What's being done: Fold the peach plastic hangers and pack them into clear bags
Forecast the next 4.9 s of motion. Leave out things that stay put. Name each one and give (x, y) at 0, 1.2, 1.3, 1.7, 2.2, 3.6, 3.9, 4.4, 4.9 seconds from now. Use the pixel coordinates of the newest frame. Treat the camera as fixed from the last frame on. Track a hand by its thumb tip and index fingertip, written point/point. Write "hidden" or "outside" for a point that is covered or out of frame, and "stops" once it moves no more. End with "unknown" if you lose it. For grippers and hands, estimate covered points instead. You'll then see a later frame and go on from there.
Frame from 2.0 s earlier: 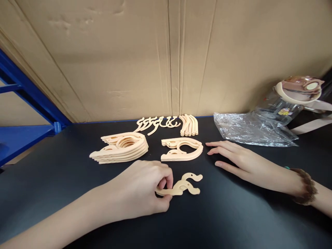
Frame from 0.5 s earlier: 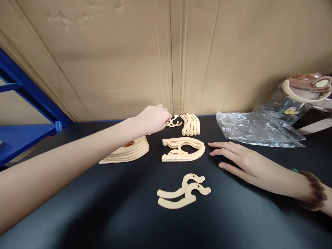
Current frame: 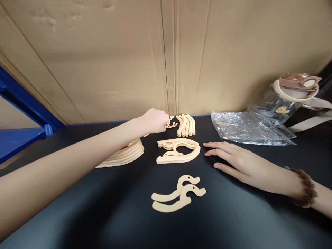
peach S-shaped hanger clip: (179, 189) (179, 189) (179, 189) (179, 189) (179, 189) (179, 189) (179, 189) (193, 186) (189, 183)
peach hanger hook: (167, 124) (167, 180) (166, 180) (171, 179) (196, 167) (218, 160) stops
left hand: (167, 130)/(166, 124) (153, 178)/(160, 182) (153, 178)/(161, 180) (159, 180)/(166, 181) (177, 189)/(183, 164) (178, 199)/(194, 177) (179, 203)/(193, 177) (178, 200)/(195, 184) (177, 198)/(194, 186)
right hand: (216, 165)/(206, 157) (216, 166)/(206, 158) (216, 166)/(206, 158) (214, 178)/(201, 166) (214, 204)/(208, 206) (209, 201)/(208, 203) (209, 201)/(208, 202) (208, 196)/(211, 199) (214, 165)/(220, 169)

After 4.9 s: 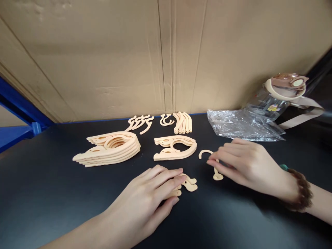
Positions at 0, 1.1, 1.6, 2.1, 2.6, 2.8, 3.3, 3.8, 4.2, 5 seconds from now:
peach S-shaped hanger clip: (179, 188) (172, 193) stops
peach curved hanger arm: (187, 122) (187, 122) (187, 122) (192, 118) (199, 112) (191, 127) (176, 172) (173, 175) (176, 174) (179, 174)
peach curved hanger arm: (190, 121) (189, 120) (193, 117) (197, 113) (202, 109) (196, 121) (177, 164) (174, 167) (177, 167) (178, 169)
left hand: (174, 194)/(191, 181) (171, 197)/(188, 182) (171, 196)/(187, 182) (171, 196)/(187, 183) (172, 193)/(186, 181) (168, 188)/(182, 181) (162, 174)/(163, 162) (157, 172)/(159, 170) (155, 172)/(159, 171) (157, 176)/(157, 178)
right hand: (211, 160)/(215, 164) (184, 116)/(185, 111) unknown

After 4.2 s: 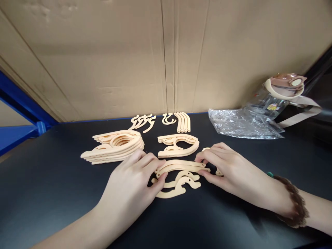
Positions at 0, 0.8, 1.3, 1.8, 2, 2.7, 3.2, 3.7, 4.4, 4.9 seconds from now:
peach hanger hook: (216, 154) (216, 154) (217, 155) (216, 153) (216, 147) (213, 142) (212, 146) (213, 143) (208, 157) (204, 161)
peach curved hanger arm: (182, 168) (184, 168) (185, 169) (189, 169) (200, 167) (161, 196) (130, 203) (162, 179) (159, 187) (165, 185)
left hand: (160, 168)/(163, 167) (162, 171)/(162, 174) (160, 173)/(157, 181) (159, 169)/(158, 172) (161, 161)/(159, 164) (154, 143)/(154, 152) (165, 154)/(171, 167) (173, 170)/(173, 192) (186, 197)/(186, 195) (190, 199)/(191, 192)
right hand: (202, 168)/(200, 169) (210, 161)/(205, 154) (218, 180)/(203, 150) (216, 175)/(202, 147) (215, 169)/(203, 142) (216, 172)/(198, 139) (223, 139)/(197, 148) (214, 144)/(201, 148) (206, 179)/(200, 165) (202, 186)/(196, 177)

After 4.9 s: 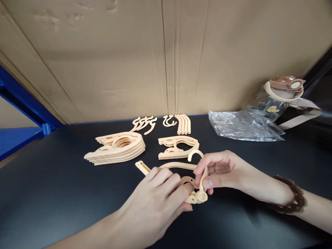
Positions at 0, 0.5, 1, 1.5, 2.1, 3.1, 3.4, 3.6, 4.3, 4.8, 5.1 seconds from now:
peach hanger hook: (203, 163) (203, 168) (202, 167) (206, 159) (209, 157) (176, 133) (163, 134) (157, 134) (175, 149) stops
peach curved hanger arm: (166, 185) (166, 184) (168, 185) (166, 181) (162, 186) (160, 176) (157, 171) (147, 178) (147, 207) (148, 205) (148, 203)
peach curved hanger arm: (181, 165) (181, 165) (181, 165) (181, 165) (181, 165) (181, 165) (186, 165) (193, 165) (193, 177) (194, 180) (194, 182)
left hand: (190, 200)/(191, 193) (191, 198)/(187, 193) (183, 195)/(185, 199) (187, 192)/(190, 182) (186, 193)/(186, 184) (167, 174)/(176, 161) (166, 160)/(168, 159) (161, 148)/(165, 161) (175, 170)/(185, 173) (178, 174)/(186, 179) (176, 174)/(185, 177)
right hand: (202, 187)/(196, 178) (205, 193)/(201, 189) (203, 192)/(200, 185) (199, 186)/(200, 182) (195, 177)/(197, 180) (202, 167)/(198, 159) (206, 163)/(194, 163) (200, 169)/(195, 166) (200, 179)/(200, 176) (200, 181)/(204, 180) (200, 182)/(207, 187)

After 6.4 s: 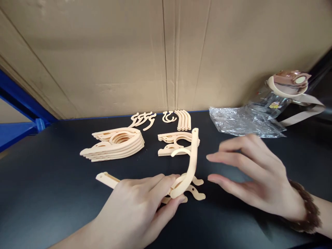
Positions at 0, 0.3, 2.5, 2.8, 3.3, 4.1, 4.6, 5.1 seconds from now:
peach S-shaped hanger clip: (182, 197) hidden (168, 188) (171, 189) stops
peach hanger hook: (185, 151) (196, 158) hidden (201, 157) (200, 159) (198, 160) stops
peach curved hanger arm: (132, 192) (173, 212) hidden (202, 178) (202, 179) (198, 184) stops
peach curved hanger arm: (193, 160) (202, 159) hidden (200, 139) (197, 154) stops
left hand: (176, 190)/(183, 186) (191, 214)/(191, 199) (177, 185)/(173, 185) (173, 186)/(168, 202) (188, 194)/(168, 197) (180, 189)/(171, 201) (179, 191)/(167, 199) (178, 191)/(165, 195)
right hand: (207, 179)/(204, 164) (202, 189)/(204, 182) unknown

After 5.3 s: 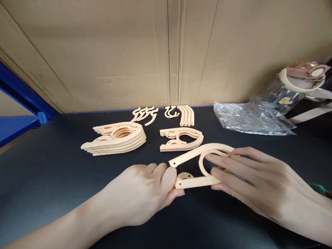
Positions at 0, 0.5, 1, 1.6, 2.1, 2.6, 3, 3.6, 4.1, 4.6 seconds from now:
peach S-shaped hanger clip: (166, 184) (147, 180) (126, 177) (175, 151) (181, 174) (162, 143) (178, 160) (177, 175) (175, 187) (177, 179)
peach S-shaped hanger clip: (184, 175) (184, 175) (184, 175) (184, 175) (184, 175) (184, 175) (184, 175) (184, 175) (191, 174) (227, 151)
peach hanger hook: (202, 159) (202, 160) (199, 145) (204, 137) (221, 139) (207, 149) (192, 171) (178, 189) (172, 201) (171, 186)
peach curved hanger arm: (201, 182) (202, 184) (206, 188) (201, 178) (197, 191) (180, 164) (170, 195) (154, 185) (154, 187) (165, 172)
peach curved hanger arm: (198, 151) (198, 153) (203, 137) (212, 136) (234, 142) (212, 151) (203, 175) (183, 207) (172, 217) (173, 200)
left hand: (179, 188)/(164, 191) (177, 188)/(166, 189) (172, 195)/(176, 195) (156, 179)/(186, 179) (175, 197)/(176, 181) (151, 136)/(161, 128) (186, 165)/(190, 163) (180, 187)/(186, 188) (174, 195)/(174, 189) (169, 178)/(175, 166)
right hand: (220, 179)/(215, 178) (219, 182)/(215, 188) (222, 201)/(205, 156) (240, 166)/(212, 163) (224, 169)/(213, 169) (223, 174)/(208, 173) (216, 226)/(185, 214) (208, 188)/(196, 186) (210, 172)/(210, 177) (237, 128)/(235, 139)

